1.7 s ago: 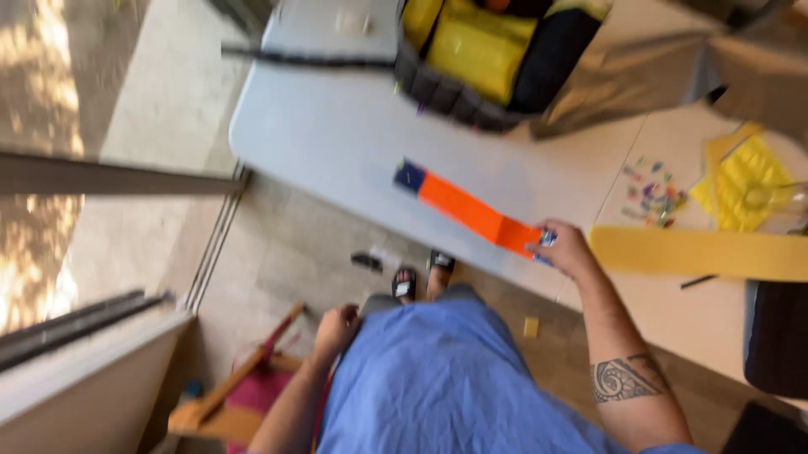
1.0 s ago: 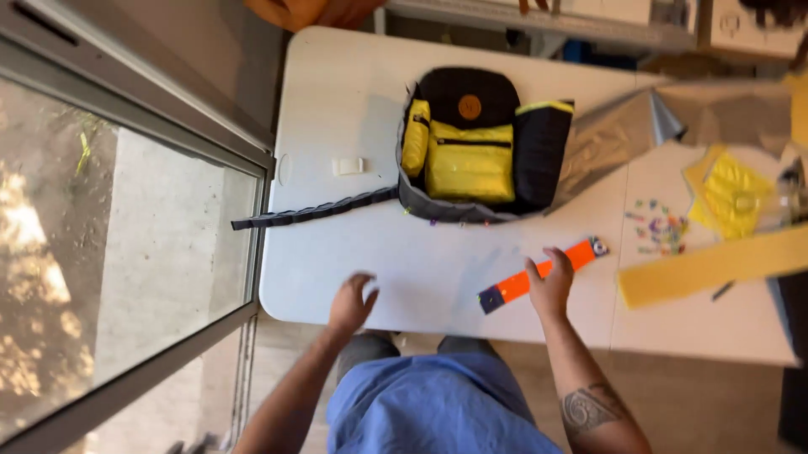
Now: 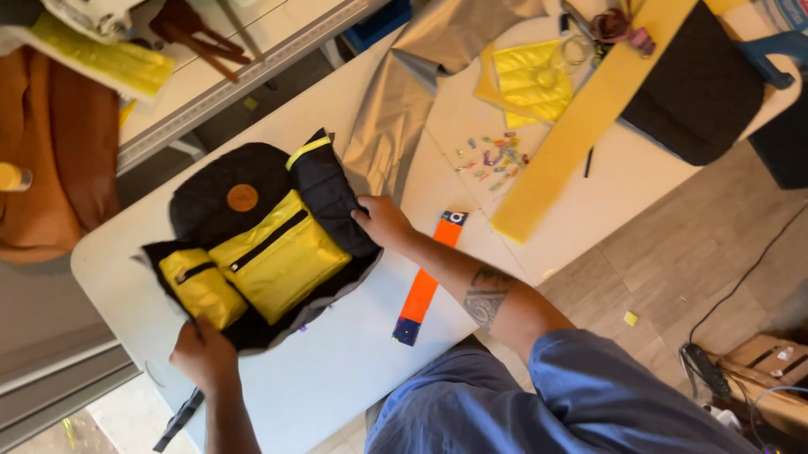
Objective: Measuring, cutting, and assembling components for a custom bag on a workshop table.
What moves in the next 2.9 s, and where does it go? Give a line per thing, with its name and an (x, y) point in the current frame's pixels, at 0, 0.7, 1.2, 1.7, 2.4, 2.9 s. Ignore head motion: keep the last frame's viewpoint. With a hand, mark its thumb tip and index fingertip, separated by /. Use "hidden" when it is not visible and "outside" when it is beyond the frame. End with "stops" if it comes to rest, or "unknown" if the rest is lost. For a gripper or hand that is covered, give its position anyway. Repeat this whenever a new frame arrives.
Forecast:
black and yellow partly assembled bag: (265, 246) (555, 204) (684, 27) (639, 18) stops
left hand: (200, 315)/(214, 332) (487, 237)/(477, 259) (659, 7)/(642, 32) (576, 201)/(571, 210) (422, 338)/(414, 319) (351, 354)/(346, 337)
right hand: (353, 211)/(366, 217) (700, 244)/(703, 260) outside (701, 123)/(694, 121) unknown

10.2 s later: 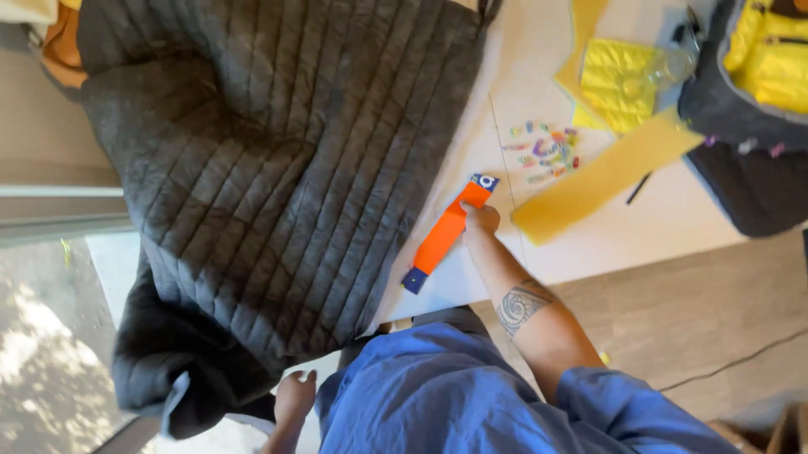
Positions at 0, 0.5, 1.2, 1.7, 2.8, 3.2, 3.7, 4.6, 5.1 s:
orange cardboard template strip with blue ends: (449, 232) (506, 234) (469, 232) (459, 186) (516, 306) (559, 182) (520, 218) (450, 283) (478, 222)
large dark quilted fabric sheet: (278, 183) (282, 180) (288, 188) (299, 202) (307, 217) (317, 197) (328, 180) (342, 157) (338, 196)
left hand: (314, 370)/(299, 374) (401, 265)/(402, 222) (377, 333)/(389, 308) (372, 310)/(364, 291) (199, 264)/(198, 257) (337, 167)/(330, 165) (411, 259)/(385, 220) (441, 144)/(443, 148) (372, 193)/(359, 176)
right hand: (462, 201)/(473, 206) (517, 235)/(529, 192) (465, 234)/(461, 224) (438, 159)/(441, 151) (522, 303)/(521, 306) (575, 174)/(580, 171) unknown

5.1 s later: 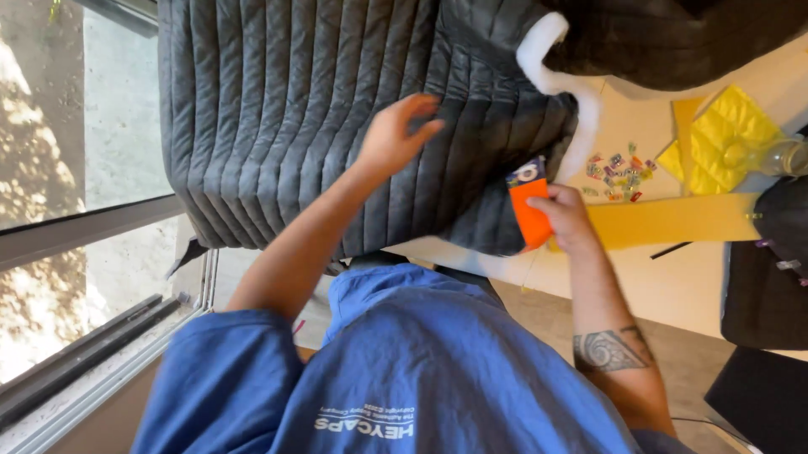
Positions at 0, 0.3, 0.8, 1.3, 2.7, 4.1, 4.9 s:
orange cardboard template strip with blue ends: (533, 217) (555, 218) (535, 210) (442, 235) (471, 203) (367, 222) (356, 158)
large dark quilted fabric sheet: (391, 107) (386, 114) (378, 91) (364, 100) (380, 91) (371, 95) (353, 68)
left hand: (439, 127)/(435, 101) (359, 202)/(318, 168) (354, 107)/(316, 72) (326, 161)/(308, 114) (272, 146)/(258, 88) (321, 194)/(314, 187) (313, 111)/(311, 102)
right hand: (523, 200)/(526, 196) (545, 209)/(549, 207) (538, 176)/(546, 187) (439, 230)/(440, 226) (468, 197)/(470, 192) (409, 231)/(414, 225) (396, 191)/(406, 190)

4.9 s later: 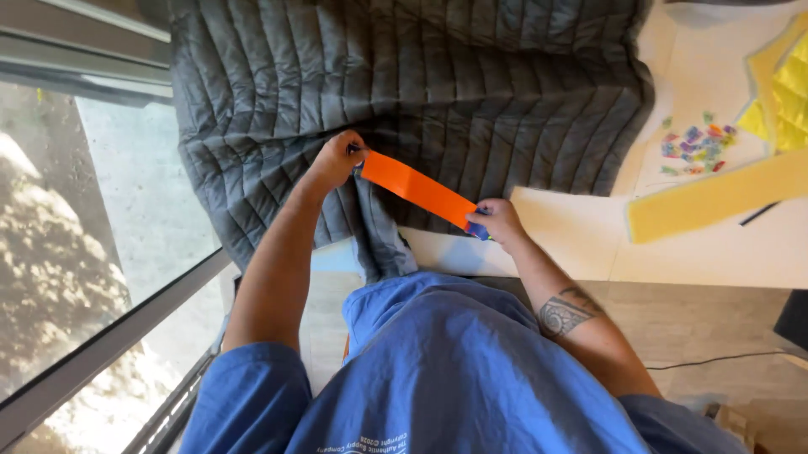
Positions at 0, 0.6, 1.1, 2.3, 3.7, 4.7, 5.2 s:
orange cardboard template strip with blue ends: (419, 190) (435, 189) (433, 181) (427, 190) (387, 204) (406, 233) (401, 244)
large dark quilted fabric sheet: (404, 101) (404, 88) (415, 53) (411, 54) (418, 174) stops
left hand: (368, 153)/(364, 144) (296, 171)/(249, 145) (275, 25)/outside (309, 221)/(268, 183) (343, 246)/(348, 226) (349, 238)/(355, 219) (340, 234)/(343, 214)
right hand: (466, 214)/(474, 209) (480, 219)/(489, 215) (476, 217)/(478, 215) (467, 224)/(475, 218) (498, 168)/(514, 128) (476, 225)/(482, 215) (467, 261)/(474, 259)

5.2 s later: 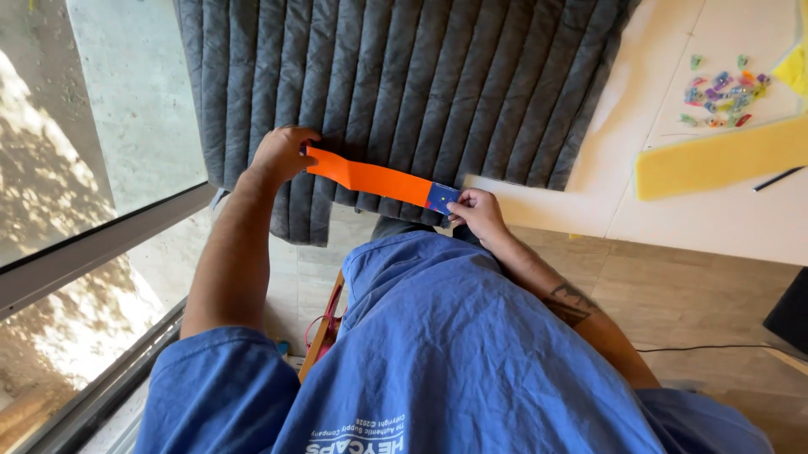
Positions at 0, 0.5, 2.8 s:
orange cardboard template strip with blue ends: (379, 180) (361, 192) hidden
large dark quilted fabric sheet: (398, 88) (398, 88) outside
left hand: (314, 163)/(320, 141) (291, 169)/(285, 151) unknown
right hand: (448, 205)/(455, 204) (443, 219)/(448, 219) outside

